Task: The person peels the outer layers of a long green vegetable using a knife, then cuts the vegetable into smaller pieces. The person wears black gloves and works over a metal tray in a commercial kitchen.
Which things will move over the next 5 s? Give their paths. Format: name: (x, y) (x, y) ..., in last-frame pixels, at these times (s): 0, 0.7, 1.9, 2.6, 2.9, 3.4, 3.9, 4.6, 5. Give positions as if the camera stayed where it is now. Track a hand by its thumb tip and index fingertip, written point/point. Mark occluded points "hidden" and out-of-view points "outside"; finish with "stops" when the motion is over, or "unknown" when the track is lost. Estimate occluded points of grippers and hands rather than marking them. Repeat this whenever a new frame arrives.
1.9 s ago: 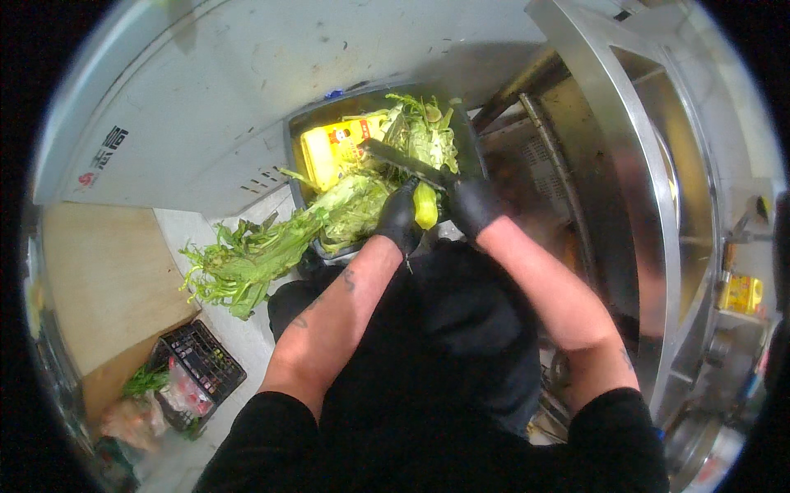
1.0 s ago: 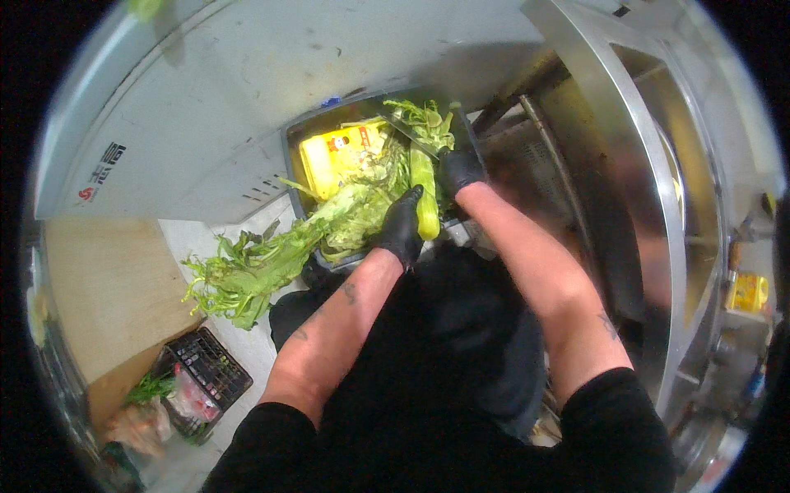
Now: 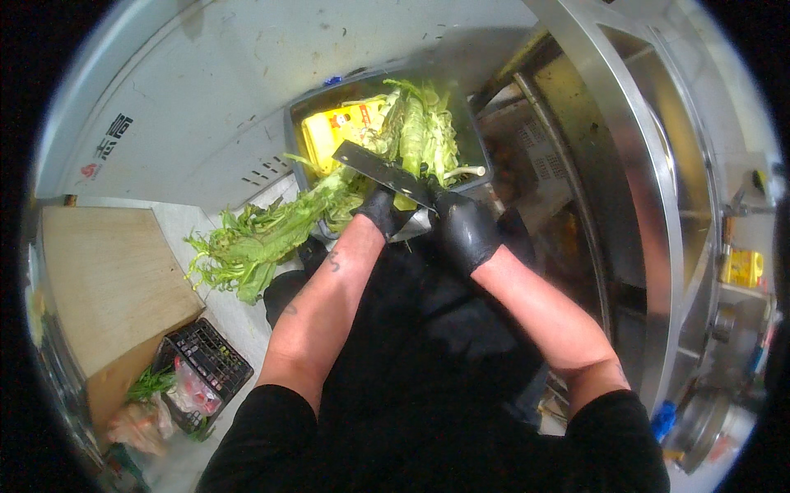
cleaver with wooden handle: (384, 173) (397, 169) (405, 146) (398, 127) (394, 158) (396, 139) (401, 135) (394, 155) (399, 142)
peeled green celtuce stem: (406, 197) (416, 195) (421, 188) (416, 185) (408, 191) (412, 182) (415, 183) (423, 194) (423, 186)
left hand: (409, 162)/(422, 153) (407, 158)/(420, 156) (412, 165)/(428, 168) (407, 166)/(422, 167) (402, 162)/(421, 157) (405, 161)/(425, 158) (407, 165)/(424, 166) (415, 169)/(430, 169) (418, 175)/(427, 174)
right hand: (436, 205)/(433, 200) (443, 200)/(441, 187) (445, 172)/(440, 165) (435, 159)/(436, 158) (440, 195)/(437, 178) (433, 168)/(432, 163) (438, 163)/(436, 159) (442, 188)/(437, 173) (436, 175)/(434, 166)

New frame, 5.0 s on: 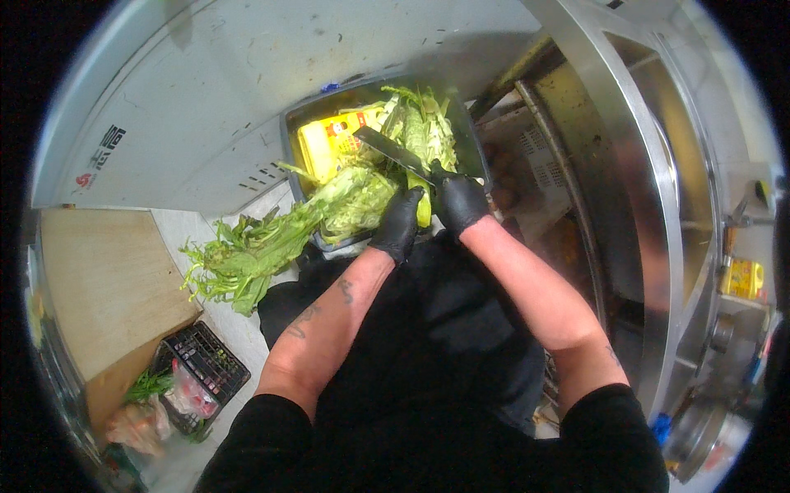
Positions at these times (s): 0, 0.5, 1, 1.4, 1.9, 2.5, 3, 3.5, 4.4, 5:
cleaver with wooden handle: (395, 153) (408, 145) (408, 151) (409, 157) (391, 160) (380, 177) stops
peeled green celtuce stem: (421, 197) (417, 198) (393, 182) (379, 173) (348, 157) (350, 150) (358, 141) (368, 146) stops
white vegetable peeler: (468, 182) (468, 182) (468, 182) (468, 182) (468, 182) (457, 172) (448, 164) (386, 135) (388, 142) (393, 146)
left hand: (415, 186)/(425, 184) (415, 192)/(416, 181) (383, 173)/(406, 156) (364, 165)/(385, 148) (337, 152)/(343, 140) (330, 143)/(351, 136) (344, 134)/(356, 128) (353, 135)/(364, 127) (361, 132)/(373, 130) (360, 133)/(368, 128)
right hand: (434, 185)/(432, 176) (436, 172)/(434, 166) (432, 176)/(430, 169) (431, 197)/(431, 183) (418, 192)/(417, 179) (446, 117)/(428, 102) (466, 179)/(468, 164) (409, 164)/(401, 132) (404, 180)/(400, 153) (411, 174)/(405, 148)

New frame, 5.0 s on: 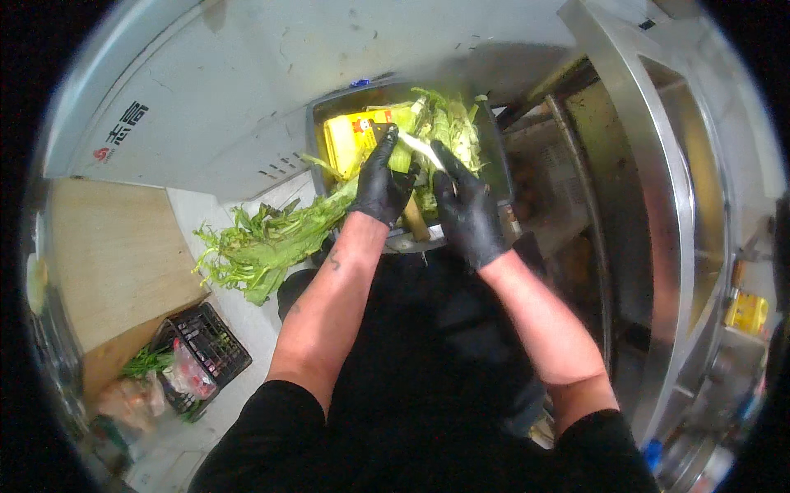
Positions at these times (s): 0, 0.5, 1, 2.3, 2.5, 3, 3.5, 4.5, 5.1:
peeled green celtuce stem: (401, 144) (393, 139) (399, 143) (388, 146) (385, 143) (391, 148) (380, 146) (380, 149) (374, 148)
white vegetable peeler: (422, 149) (406, 154) (411, 146) (402, 153) (409, 190) (409, 148) (424, 175) (400, 169) (398, 181)
left hand: (389, 132)/(397, 127) (383, 133)/(395, 127) (380, 133)/(396, 127) (371, 127)/(392, 123) (372, 128)/(389, 124) (380, 128)/(393, 124) (366, 128)/(385, 122) (370, 129)/(390, 125) (356, 133)/(380, 127)
right hand: (439, 179)/(434, 152) (428, 188)/(422, 160) (430, 183)/(427, 158) (419, 187)/(420, 161) (425, 215)/(424, 186) (422, 178)/(421, 152) (440, 197)/(438, 172) (415, 196)/(414, 171) (413, 208)/(413, 181)

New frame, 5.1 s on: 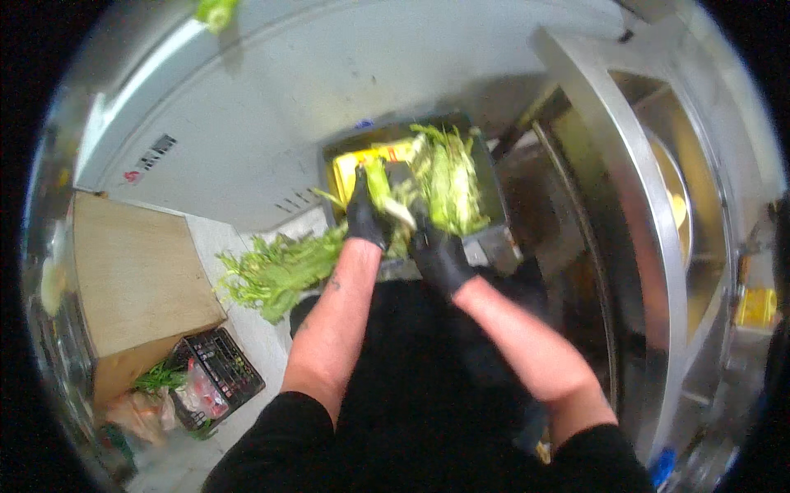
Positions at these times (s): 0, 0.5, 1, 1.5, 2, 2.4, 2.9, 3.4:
cleaver with wooden handle: (401, 187) (401, 187) (401, 187) (401, 187) (421, 173) (458, 173) (396, 205) (397, 211)
peeled green celtuce stem: (379, 184) (370, 164) (284, 84) (199, 16) (199, 16) (199, 16) hidden hidden
white vegetable peeler: (399, 212) (464, 203) (490, 216) stops
unpeeled celtuce stalk section: (439, 185) (439, 185) (439, 185) (439, 185) (439, 185) (438, 184) (425, 192) (429, 192)
left hand: (361, 170)/(383, 164) (367, 174)/(367, 143) outside (365, 170)/(371, 165) (397, 216)/(392, 215) (442, 188)/(437, 193) (410, 197)/(431, 192) (418, 197)/(438, 197)
right hand: (415, 237)/(415, 212) (462, 224)/(467, 206) (481, 222)/(483, 204) (423, 235)/(434, 227) (427, 219)/(430, 191) (466, 214)/(471, 199) (441, 246)/(442, 242) (446, 241)/(446, 240)

